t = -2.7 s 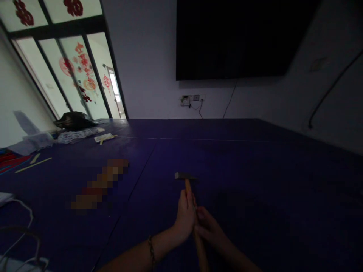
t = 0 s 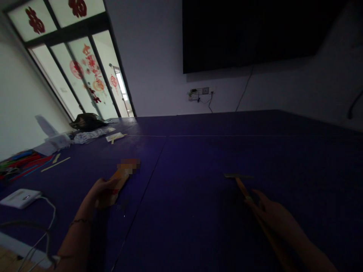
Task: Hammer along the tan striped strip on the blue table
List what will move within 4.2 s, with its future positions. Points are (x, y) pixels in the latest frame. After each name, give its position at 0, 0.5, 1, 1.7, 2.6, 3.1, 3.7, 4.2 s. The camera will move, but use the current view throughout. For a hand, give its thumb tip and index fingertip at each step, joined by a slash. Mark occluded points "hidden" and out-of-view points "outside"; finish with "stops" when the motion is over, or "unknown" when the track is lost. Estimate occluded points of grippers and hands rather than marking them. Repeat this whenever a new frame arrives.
tan cardboard strip with red stripes: hidden hidden (117, 170) (197, 197) stops
right hand: (246, 199)/(251, 193) (246, 199)/(251, 193) (245, 199)/(250, 193) (228, 218)/(222, 195) (210, 217)/(201, 192) (210, 218)/(201, 190) (207, 218)/(201, 189) (207, 216)/(202, 190)

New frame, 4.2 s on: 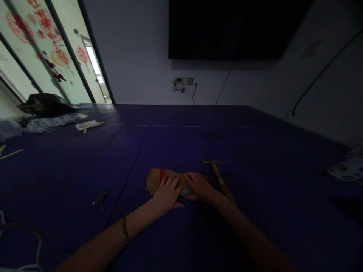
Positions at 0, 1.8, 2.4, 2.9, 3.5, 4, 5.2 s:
thin metal nail: hidden hidden hidden (123, 190) (119, 202) hidden hidden
left hand: (184, 208)/(184, 185) (100, 201)/(101, 202) unknown
right hand: (186, 199)/(183, 176) (190, 199)/(182, 189) stops

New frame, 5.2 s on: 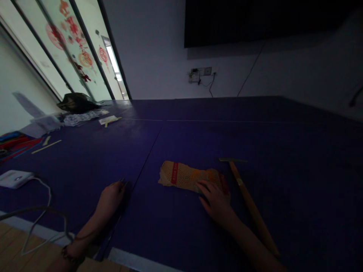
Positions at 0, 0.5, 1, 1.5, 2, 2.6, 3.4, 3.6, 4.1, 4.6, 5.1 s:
thin metal nail: hidden hidden hidden hidden hidden (204, 167) (209, 177) (209, 176) (209, 177) hidden hidden

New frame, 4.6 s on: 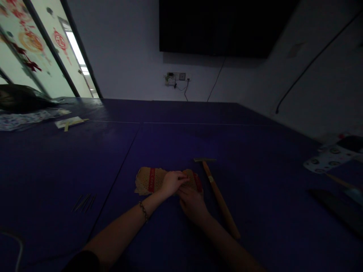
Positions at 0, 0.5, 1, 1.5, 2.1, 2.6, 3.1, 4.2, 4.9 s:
wooden-handled hammer: (216, 190) (216, 190) (216, 190) (217, 192) (219, 211) (210, 212) (205, 216) (206, 215) (210, 211)
right hand: (182, 198)/(173, 192) (181, 198)/(172, 193) (195, 188)/(189, 186) (212, 192)/(213, 193) (207, 207)/(207, 205) (202, 223)/(204, 226) (202, 234)/(202, 236) (203, 229)/(202, 233) (205, 225)/(205, 230)

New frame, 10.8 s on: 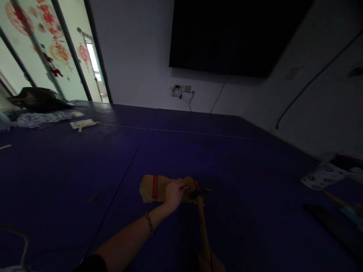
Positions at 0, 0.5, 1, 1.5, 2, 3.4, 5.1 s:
wooden-handled hammer: hidden hidden (204, 209) (201, 210) (202, 210) (204, 215) (207, 225)

